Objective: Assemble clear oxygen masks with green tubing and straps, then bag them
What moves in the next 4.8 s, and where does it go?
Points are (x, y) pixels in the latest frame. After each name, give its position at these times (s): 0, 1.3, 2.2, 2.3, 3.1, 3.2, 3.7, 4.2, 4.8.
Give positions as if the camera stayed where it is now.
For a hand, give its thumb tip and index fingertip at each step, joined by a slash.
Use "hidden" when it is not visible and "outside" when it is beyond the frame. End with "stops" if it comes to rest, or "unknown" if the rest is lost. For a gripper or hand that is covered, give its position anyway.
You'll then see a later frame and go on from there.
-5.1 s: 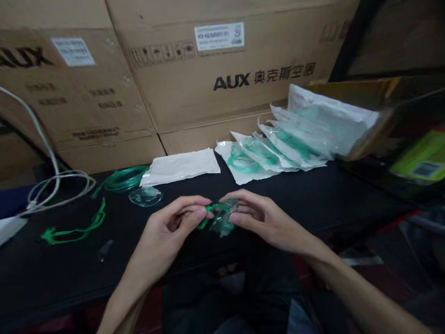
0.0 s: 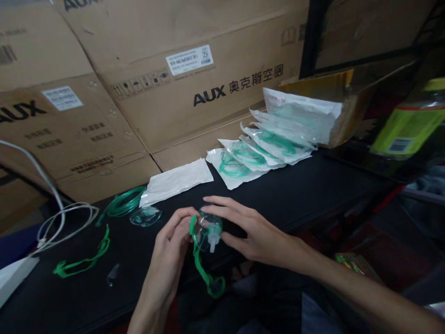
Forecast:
clear oxygen mask with green strap: (209, 229) (212, 223) (216, 225) (220, 225) (226, 211) (231, 205) (227, 191) (246, 153) (250, 184)
green elastic strap: (85, 262) (85, 262) (85, 262) (85, 262) (85, 262) (85, 262) (85, 262) (74, 257) (33, 280)
left hand: (196, 216)/(197, 216) (201, 209)/(203, 205) (205, 212)/(211, 204) (205, 213)/(212, 204) (209, 213)/(220, 224) (205, 216)/(219, 213) (201, 229)/(210, 231) (92, 250)/(92, 248) (134, 198)/(136, 199)
right hand: (220, 234)/(199, 213) (217, 238)/(204, 212) (217, 245)/(201, 211) (219, 239)/(204, 210) (216, 230)/(213, 204) (218, 217)/(218, 197) (226, 180)/(221, 184) (249, 133)/(243, 135) (245, 183)/(239, 180)

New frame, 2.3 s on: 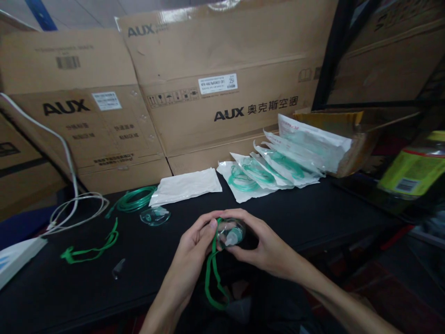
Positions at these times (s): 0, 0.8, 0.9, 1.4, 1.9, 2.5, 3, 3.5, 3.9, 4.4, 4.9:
clear oxygen mask with green strap: (230, 233) (237, 221) (242, 215) (240, 202) (262, 170) (262, 198) (265, 196) (262, 196) (264, 195) (279, 193) (257, 229)
coil of green tubing: (136, 199) (136, 199) (136, 199) (136, 199) (136, 199) (142, 195) (118, 178) (55, 123) (57, 101) (214, 227) (210, 236)
green elastic strap: (91, 250) (91, 250) (91, 250) (91, 250) (96, 241) (80, 252) stops
left hand: (219, 220)/(223, 212) (221, 220)/(228, 233) (218, 222)/(229, 222) (211, 234)/(219, 237) (101, 239)/(99, 238) (145, 195)/(145, 197) (100, 164)/(96, 163) (67, 130)/(54, 126) (88, 125)/(75, 114) (218, 260)/(223, 246) (194, 211)/(194, 207)
right hand: (228, 247)/(218, 216) (228, 237)/(225, 212) (229, 225)/(229, 206) (240, 192)/(233, 195) (268, 154)/(262, 154) (257, 197)/(250, 194) (263, 193)/(251, 192) (261, 193)/(250, 192) (264, 191)/(253, 190) (274, 190)/(269, 188) (244, 253)/(231, 236)

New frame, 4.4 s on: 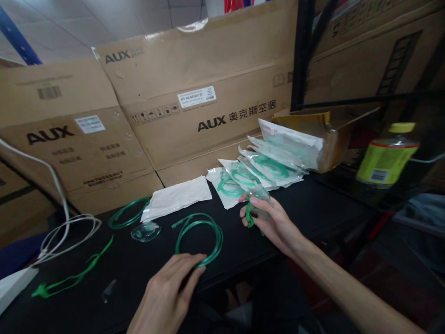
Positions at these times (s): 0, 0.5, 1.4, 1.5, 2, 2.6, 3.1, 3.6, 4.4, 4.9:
clear oxygen mask with green strap: (256, 200) (235, 238) (225, 232) (225, 236) (224, 232) (228, 219) (223, 225) (218, 233) (220, 236) (220, 240)
coil of green tubing: (200, 239) (197, 249) (192, 246) (191, 246) (188, 246) (179, 238) (180, 236) (181, 233) stops
left hand: (204, 272)/(210, 257) (183, 224)/(184, 219) (181, 245)/(190, 242) (179, 254)/(191, 240) (207, 249)/(208, 249) (207, 233)/(206, 232) (202, 233)/(206, 228) (201, 236)/(205, 229) (203, 242)/(204, 234) (204, 243)/(205, 237)
right hand: (250, 198)/(247, 196) (221, 264)/(213, 247) (217, 252)/(218, 239) (215, 259)/(216, 244) (212, 247)/(215, 236) (218, 215)/(223, 222) (217, 226)/(218, 231) (209, 237)/(213, 241) (208, 237)/(214, 242) (207, 236)/(217, 244)

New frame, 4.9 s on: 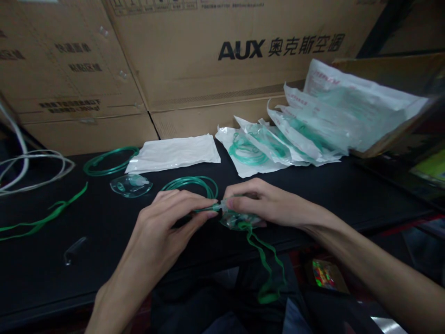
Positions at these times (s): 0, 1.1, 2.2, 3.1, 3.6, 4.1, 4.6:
clear oxygen mask with green strap: (240, 215) (235, 220) (210, 189) (217, 179) (223, 179) (227, 177) (232, 166)
coil of green tubing: (189, 198) (182, 203) (180, 216) (184, 219) (199, 222) (208, 227) (210, 216)
left hand: (213, 215)/(216, 207) (206, 215)/(214, 219) (188, 249)/(187, 235) (206, 228)/(213, 231) (236, 225)/(236, 224) (210, 194)/(206, 182) (205, 181)/(205, 188)
right hand: (221, 208)/(232, 219) (216, 218)/(224, 230) (236, 200)/(191, 211) (198, 171)/(202, 172) (210, 174)/(207, 182) (223, 165)/(210, 170) (241, 154)/(222, 166)

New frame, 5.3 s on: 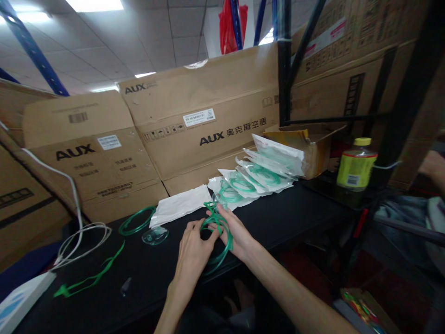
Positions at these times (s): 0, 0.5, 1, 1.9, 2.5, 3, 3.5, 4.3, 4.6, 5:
clear oxygen mask with green strap: (214, 212) (222, 210) (241, 209) (243, 208) (242, 208) (241, 207) (266, 218) (239, 233) (235, 227) (229, 226)
coil of green tubing: (214, 243) (213, 246) (240, 246) (240, 248) (240, 249) (241, 248) (279, 288) (250, 291) (247, 288) (245, 283)
white plastic pouch: (181, 205) (181, 205) (181, 205) (176, 208) (176, 206) (172, 200) (202, 221) (209, 215) stops
left hand: (215, 228)/(208, 219) (197, 225)/(198, 230) (156, 236)/(156, 231) (206, 198)/(201, 195) (203, 198)/(199, 197) (188, 185)/(185, 185) (210, 230)/(214, 217) (226, 232)/(230, 221) (231, 240)/(237, 227) (228, 237)/(233, 226)
right hand: (217, 204)/(216, 206) (224, 203)/(223, 205) (242, 204)/(239, 206) (243, 205)/(237, 206) (242, 205)/(237, 207) (242, 206)/(236, 207) (271, 226)/(259, 221) (236, 232)/(230, 234) (231, 229)/(234, 229) (236, 230)/(232, 231)

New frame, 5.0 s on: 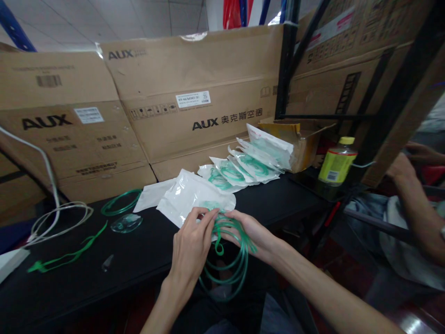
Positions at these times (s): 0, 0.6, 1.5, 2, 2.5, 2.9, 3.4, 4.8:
clear oxygen mask with green strap: (214, 211) (215, 211) (214, 213) (210, 208) (209, 204) (199, 208) (194, 208) (190, 211)
coil of green tubing: (225, 261) (223, 258) (221, 247) (220, 237) (223, 231) (218, 231) (211, 229) (203, 215)
left hand: (213, 220)/(219, 210) (220, 229)/(224, 215) (215, 218)/(220, 209) (214, 213)/(218, 211) (219, 219)/(220, 217) (215, 216)/(217, 212) (214, 215)/(216, 213) (215, 221)/(218, 219)
right hand: (221, 214)/(217, 215) (225, 211)/(215, 209) (232, 231)/(229, 230) (233, 217)/(230, 217) (228, 211)/(230, 210) (219, 215)/(215, 210) (216, 220)/(211, 213) (210, 223)/(204, 225)

